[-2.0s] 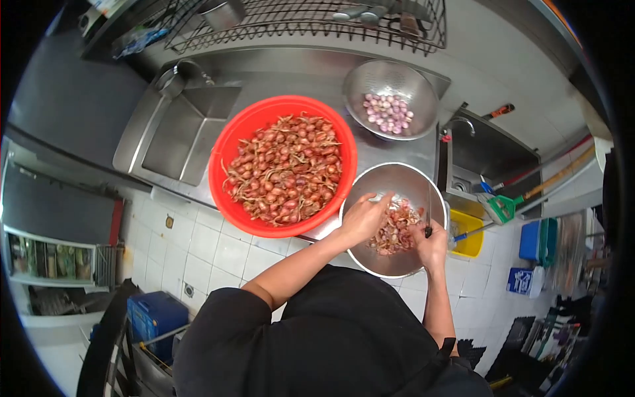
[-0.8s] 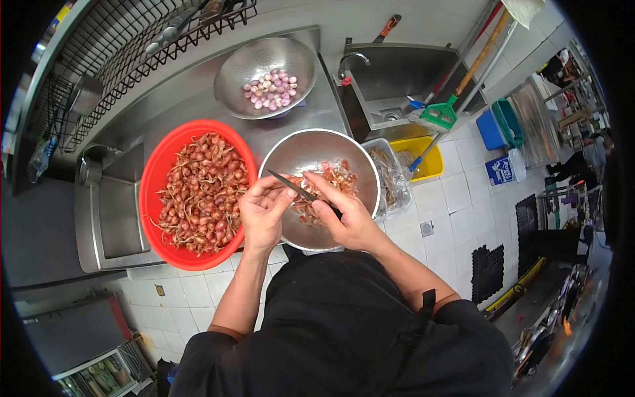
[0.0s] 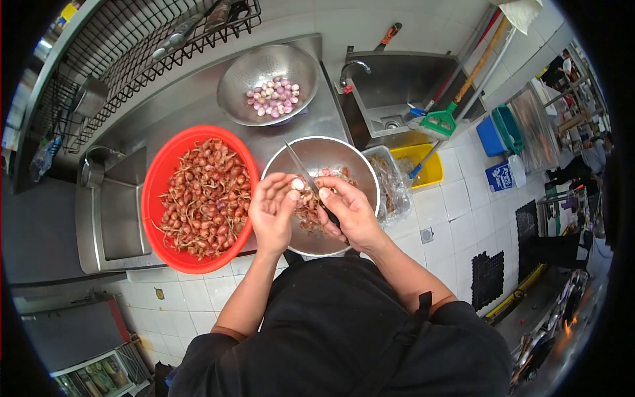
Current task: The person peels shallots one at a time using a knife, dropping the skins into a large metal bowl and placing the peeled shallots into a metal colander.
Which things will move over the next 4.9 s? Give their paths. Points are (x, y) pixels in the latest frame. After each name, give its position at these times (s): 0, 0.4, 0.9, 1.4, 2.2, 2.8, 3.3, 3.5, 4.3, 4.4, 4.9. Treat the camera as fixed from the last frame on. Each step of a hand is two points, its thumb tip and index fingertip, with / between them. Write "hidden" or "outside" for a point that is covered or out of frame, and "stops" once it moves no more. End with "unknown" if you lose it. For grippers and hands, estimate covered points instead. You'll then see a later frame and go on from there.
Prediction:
small knife with black handle: (311, 183) (322, 178) (336, 180) (316, 179) (308, 196) (306, 175) (316, 170) (322, 166) (311, 195) (309, 199) (309, 191)
shallot: (297, 186) (302, 191) (298, 186) (295, 181) (299, 191) (302, 191) (313, 186) (294, 189) (296, 187) (296, 192) (295, 194)
left hand: (293, 189)/(280, 171) (299, 185)/(307, 183) (326, 204)/(329, 195) (285, 179)/(290, 168) (298, 194)/(292, 179) (294, 195)/(292, 178) (290, 182)/(304, 177) (297, 186)/(295, 188) (296, 194)/(298, 173) (297, 195)/(298, 175) (297, 199)/(294, 178)
right hand: (323, 190)/(312, 186) (332, 180)/(322, 177) (347, 187)/(343, 189) (335, 197)/(328, 181) (319, 206)/(311, 178) (321, 190)/(313, 178) (329, 181)/(319, 178) (334, 177)/(322, 177) (336, 197)/(327, 183) (324, 207)/(318, 183) (317, 204)/(309, 184)

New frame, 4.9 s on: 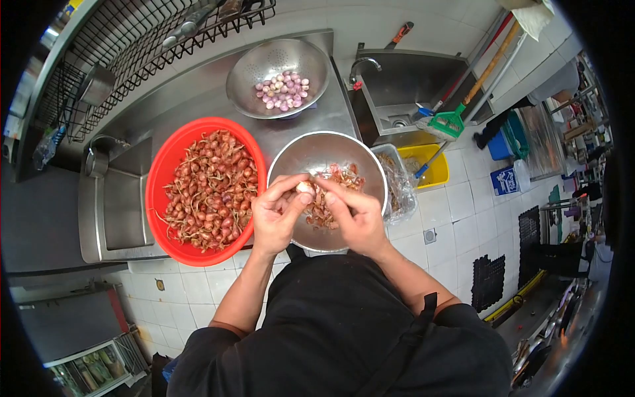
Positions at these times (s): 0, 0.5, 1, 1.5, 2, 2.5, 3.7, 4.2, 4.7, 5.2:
small knife with black handle: (319, 186) (309, 193) (315, 177) (322, 190) (318, 188) (331, 172) (340, 186) (344, 189) (322, 191) (311, 196)
shallot: (305, 189) (302, 192) (308, 190) (301, 192) (297, 198) (297, 194) (282, 138) hidden hidden hidden
shallot: hidden hidden hidden hidden hidden hidden hidden hidden (208, 203) (301, 195)
left hand: (307, 193)/(305, 172) (308, 199)/(306, 176) (306, 198)/(309, 172) (299, 199)/(292, 171) (295, 202)/(289, 174) (296, 200)/(293, 177) (270, 134)/(281, 135) (286, 180)/(281, 163) (210, 205)/(207, 199) (301, 194)/(297, 184)
right hand: (327, 199)/(319, 179) (326, 206)/(318, 179) (333, 194)/(319, 176) (335, 200)/(325, 179) (332, 203)/(318, 186) (342, 188)/(333, 171) (346, 192)/(345, 199) (346, 195)/(348, 203) (328, 200)/(322, 188) (324, 210)/(319, 177)

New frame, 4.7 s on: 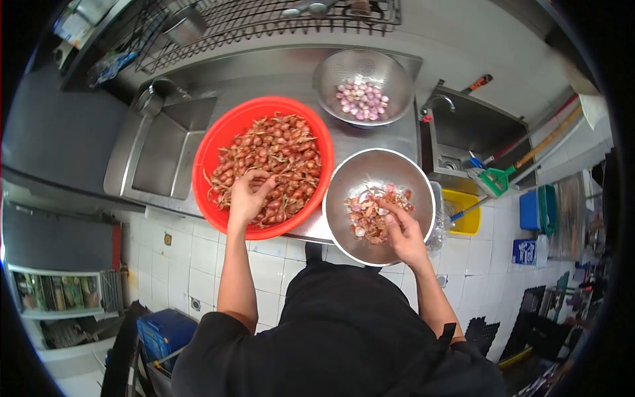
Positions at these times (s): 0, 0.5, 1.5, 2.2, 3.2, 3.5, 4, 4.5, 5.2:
small knife with black handle: (383, 205) (382, 207) (394, 192) (386, 194) (394, 196) (383, 210) (396, 201) (404, 197) (410, 192)
shallot: (268, 180) (372, 203) (364, 192) (383, 203) (373, 193) (379, 201) (380, 206) (380, 204) (370, 191)
left hand: (269, 182)/(267, 176) (373, 202)/(372, 192) (356, 184)/(361, 180) (380, 207)/(377, 195) (364, 192)/(376, 180) (377, 204)/(382, 187) (373, 205)/(384, 188) (373, 199)/(382, 186) (362, 185)/(372, 179)
right hand: (386, 216)/(383, 204) (390, 223)/(393, 192) (399, 210)/(400, 194) (395, 214)/(393, 191) (403, 217)/(401, 200) (390, 226)/(392, 198) (405, 220)/(398, 200) (409, 215)/(403, 199) (417, 204)/(409, 197)

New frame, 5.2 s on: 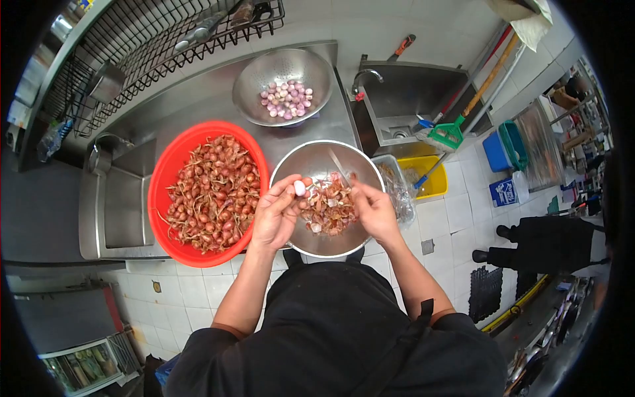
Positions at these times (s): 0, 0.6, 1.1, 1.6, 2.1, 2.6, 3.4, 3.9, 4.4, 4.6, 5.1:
small knife with black handle: (345, 176) (341, 192) (319, 199) (311, 198) (325, 186) (335, 185) (307, 195) (305, 192) (317, 189) (331, 178) (302, 208)
shallot: hidden hidden (234, 196) (301, 199) (317, 196) (293, 188) (304, 200) (304, 201) (299, 202) (291, 199) (295, 196)
left hand: (289, 185)/(298, 176) (263, 160)/(263, 157) (229, 198)/(230, 189) (303, 201)/(300, 181) (311, 198)/(307, 180) (287, 192)/(289, 178) (307, 205)/(297, 188) (308, 205)/(299, 185) (288, 202)/(297, 185) (276, 194)/(287, 180) (294, 201)/(293, 183)
right hand: (355, 185)/(346, 180) (346, 200)/(345, 201) (321, 206)/(318, 198) (325, 208)/(321, 181) (337, 196)/(326, 188) (346, 196)/(344, 186) (318, 208)/(312, 188) (319, 204)/(312, 188) (328, 203)/(316, 191) (340, 190)/(332, 182) (315, 220)/(309, 192)

